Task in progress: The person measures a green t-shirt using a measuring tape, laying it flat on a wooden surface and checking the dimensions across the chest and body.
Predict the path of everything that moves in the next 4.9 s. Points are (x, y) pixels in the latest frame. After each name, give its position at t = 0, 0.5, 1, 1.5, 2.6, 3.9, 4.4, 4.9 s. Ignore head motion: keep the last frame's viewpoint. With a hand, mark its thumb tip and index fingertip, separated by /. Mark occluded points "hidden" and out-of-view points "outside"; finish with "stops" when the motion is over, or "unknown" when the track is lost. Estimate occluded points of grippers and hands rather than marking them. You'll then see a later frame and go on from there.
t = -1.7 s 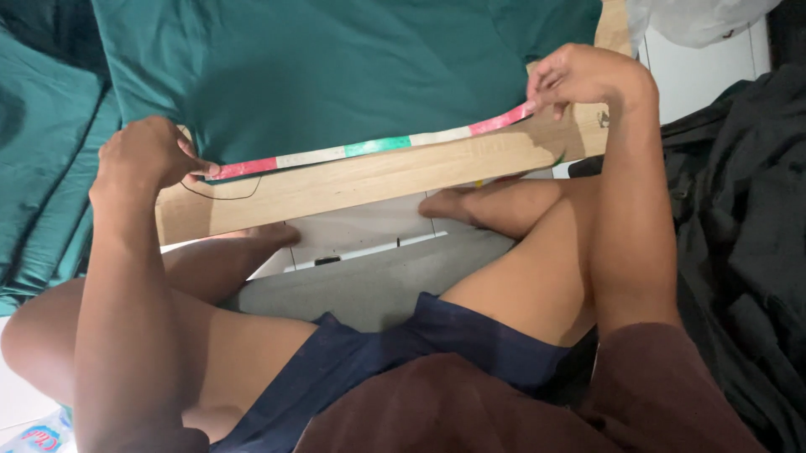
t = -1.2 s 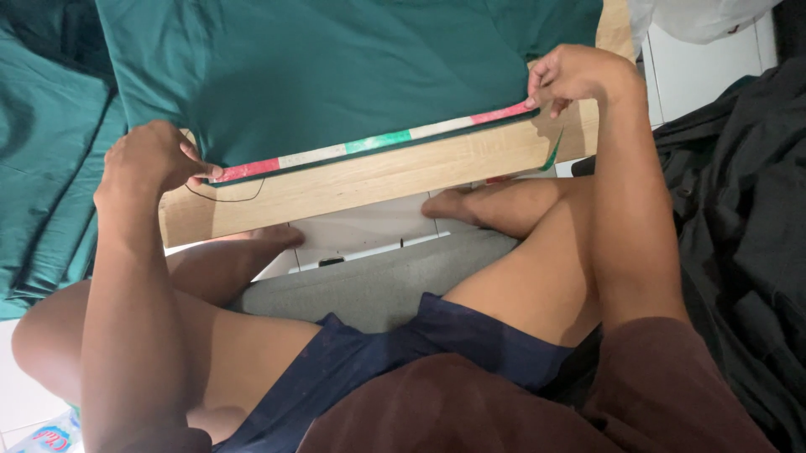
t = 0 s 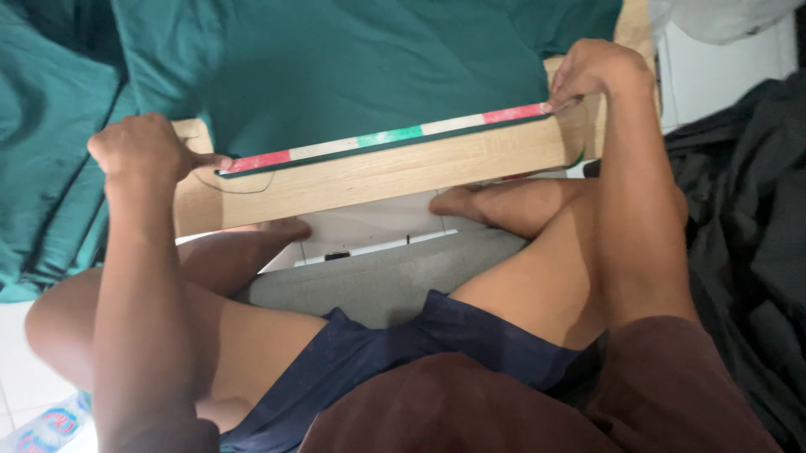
left hand: (236, 164)/(159, 147) (235, 167)/(131, 131) (231, 170)/(137, 133) (230, 165)/(140, 139) stops

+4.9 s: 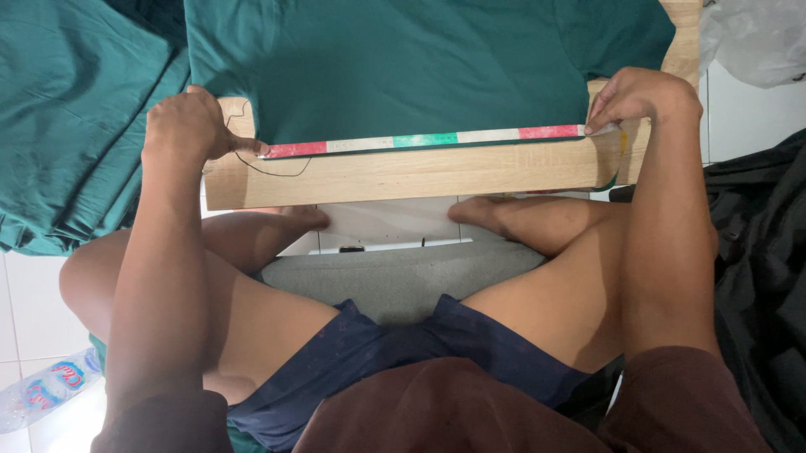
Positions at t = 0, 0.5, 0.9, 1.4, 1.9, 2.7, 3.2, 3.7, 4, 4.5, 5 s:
left hand: (270, 154)/(191, 117) (269, 153)/(192, 116) (270, 154)/(191, 116) (270, 153)/(193, 114) (271, 153)/(193, 114) (272, 154)/(195, 119) (271, 152)/(192, 114) (271, 153)/(194, 116) (271, 152)/(193, 114) (274, 152)/(194, 116) (278, 154)/(220, 111)

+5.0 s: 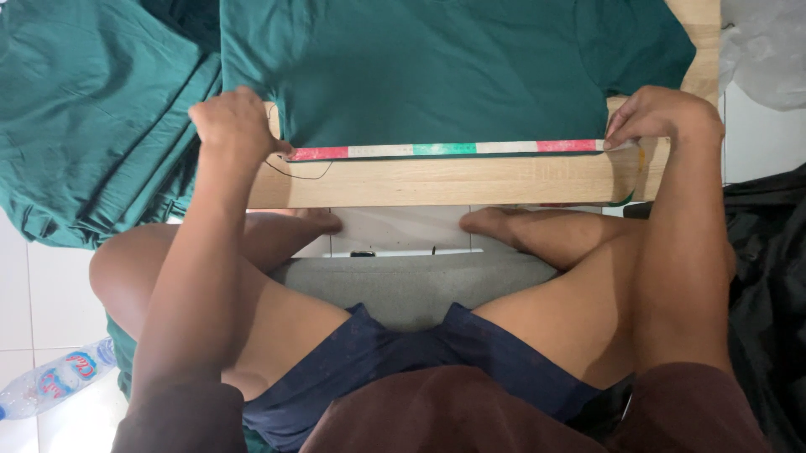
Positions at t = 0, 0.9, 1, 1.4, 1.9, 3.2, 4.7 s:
green t-shirt: (445, 65) (445, 65) (446, 67) (459, 60) (458, 44) (486, 113) (455, 116)
multicolored measuring tape: (445, 148) (469, 141) (470, 141) (469, 118) (464, 104) (528, 151) (447, 127)
left hand: (299, 157)/(246, 114) (343, 140)/(342, 142) (358, 153)/(344, 137) (313, 136)/(313, 132) (283, 113)/(285, 98) (407, 188)/(375, 185) (332, 62)/(329, 65)
right hand: (607, 148)/(612, 147) (567, 174)/(582, 139) (572, 170)/(585, 143) (599, 117)/(599, 92) (618, 93)/(625, 77) (676, 99)/(674, 97) (529, 105)/(540, 72)

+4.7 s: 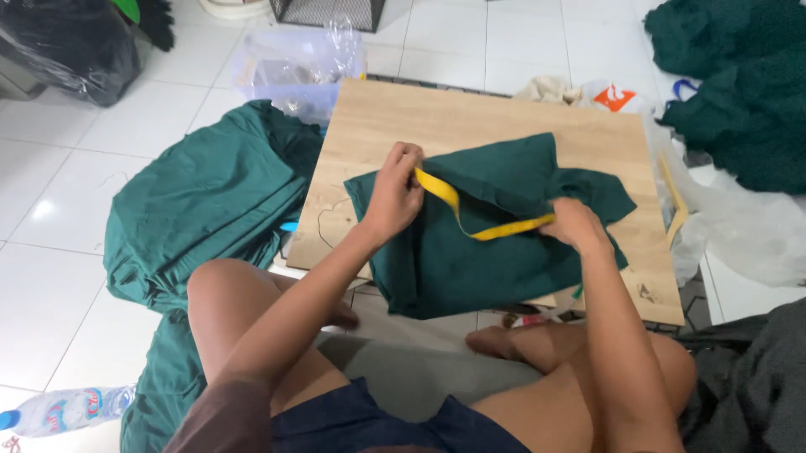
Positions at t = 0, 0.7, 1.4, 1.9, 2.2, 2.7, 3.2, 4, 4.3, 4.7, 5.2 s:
green t-shirt: (485, 226) (534, 248) (467, 162) (420, 202) (420, 202) (428, 204) (430, 213) (435, 201) (442, 207) (434, 212) (430, 221)
multicolored measuring tape: (479, 234) (547, 292) (428, 172) (411, 165) (438, 249) (432, 281) (406, 264) (403, 256) (409, 255) (406, 244) (503, 187)
left hand: (415, 180)/(415, 179) (481, 269)/(481, 271) (349, 220)/(350, 213) (344, 214)/(348, 208) (370, 238)/(368, 236) (379, 229)/(369, 235) (378, 227)/(371, 237) (391, 221)/(392, 206) (392, 218)/(396, 204) (397, 211)/(389, 214) (436, 175)/(438, 152)
right hand: (539, 233)/(547, 214) (614, 241)/(605, 239) (483, 31)/(468, 18) (437, 156)/(440, 143) (525, 211)/(531, 198) (544, 172)/(532, 174) (625, 173)/(645, 164) (550, 161)/(538, 166) (611, 168)/(620, 165) (585, 176)/(604, 162) (518, 193)/(505, 183)

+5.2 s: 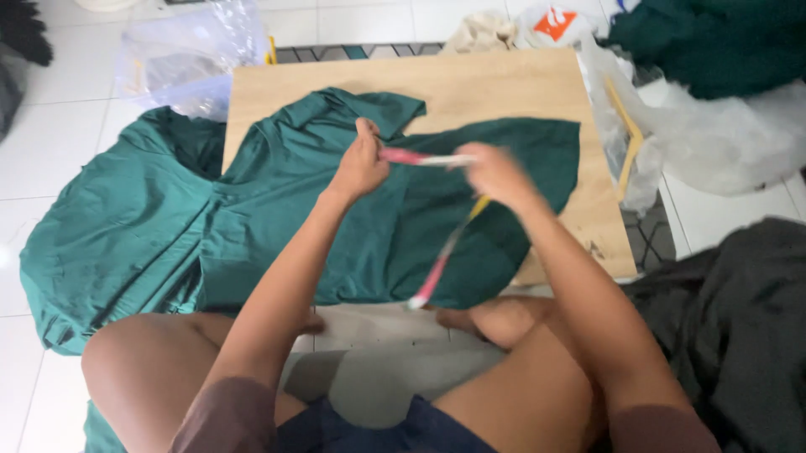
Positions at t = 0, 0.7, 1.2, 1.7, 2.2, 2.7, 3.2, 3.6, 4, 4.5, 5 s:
green t-shirt: (384, 211) (417, 227) (422, 227) (412, 177) (392, 171) (381, 171) stops
multicolored measuring tape: (453, 161) (519, 236) (518, 227) (523, 236) (515, 231) (530, 235) (566, 248) (553, 231) (543, 223) (586, 233) (569, 235)
left hand: (380, 160)/(377, 134) (372, 118)/(323, 88) (356, 164)/(337, 137) (339, 171)/(322, 139) (450, 201)/(447, 179) (505, 221)/(491, 188) (509, 224)/(492, 182) (543, 259)/(537, 233) (530, 235)/(521, 236) (553, 270)/(548, 223) (532, 210)/(542, 196)
right hand: (470, 166)/(456, 157) (542, 170)/(540, 145) (537, 175)/(536, 149) (542, 187)/(546, 156) (548, 160)/(556, 171) (549, 146)/(530, 167) (587, 168)/(583, 183) (542, 154)/(533, 171) (550, 174)/(547, 180) (550, 174)/(546, 187) (550, 162)/(543, 181)

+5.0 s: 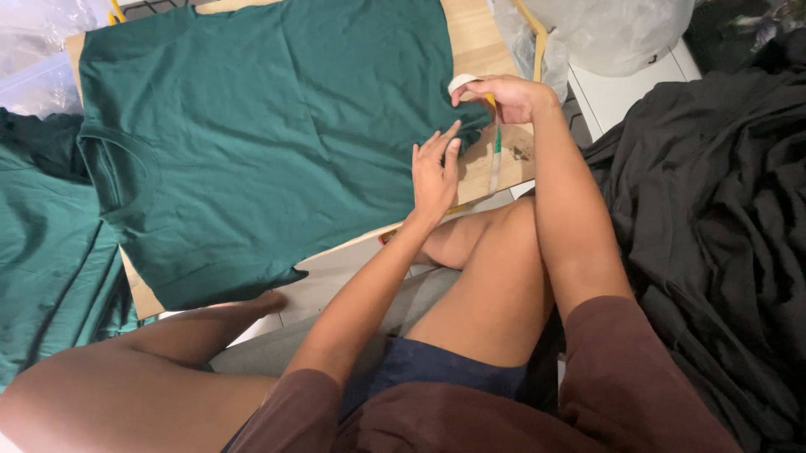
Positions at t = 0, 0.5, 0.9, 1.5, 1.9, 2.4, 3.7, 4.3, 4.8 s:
green t-shirt: (271, 138) (277, 133) (299, 120) (314, 113) (307, 103) (307, 103) (307, 103) (317, 99) (310, 96)
multicolored measuring tape: (496, 157) (508, 161) (525, 150) (532, 150) (535, 143) (518, 147) (538, 146) (531, 158) (538, 121)
left hand: (454, 142)/(461, 124) (388, 157)/(388, 154) (268, 207)/(233, 164) (281, 187)/(249, 150) (284, 192)/(211, 146) (259, 168)/(209, 146) (260, 171)/(211, 149) (259, 172)/(207, 151) (248, 170)/(183, 152)
right hand: (461, 83)/(459, 106) (476, 100)/(475, 109) (498, 84)/(487, 83) (526, 95)/(514, 109) (591, 32)/(560, 48) (473, 80)/(474, 63) (510, 114)/(521, 113) (517, 114)/(545, 113) (529, 30)/(527, 33)

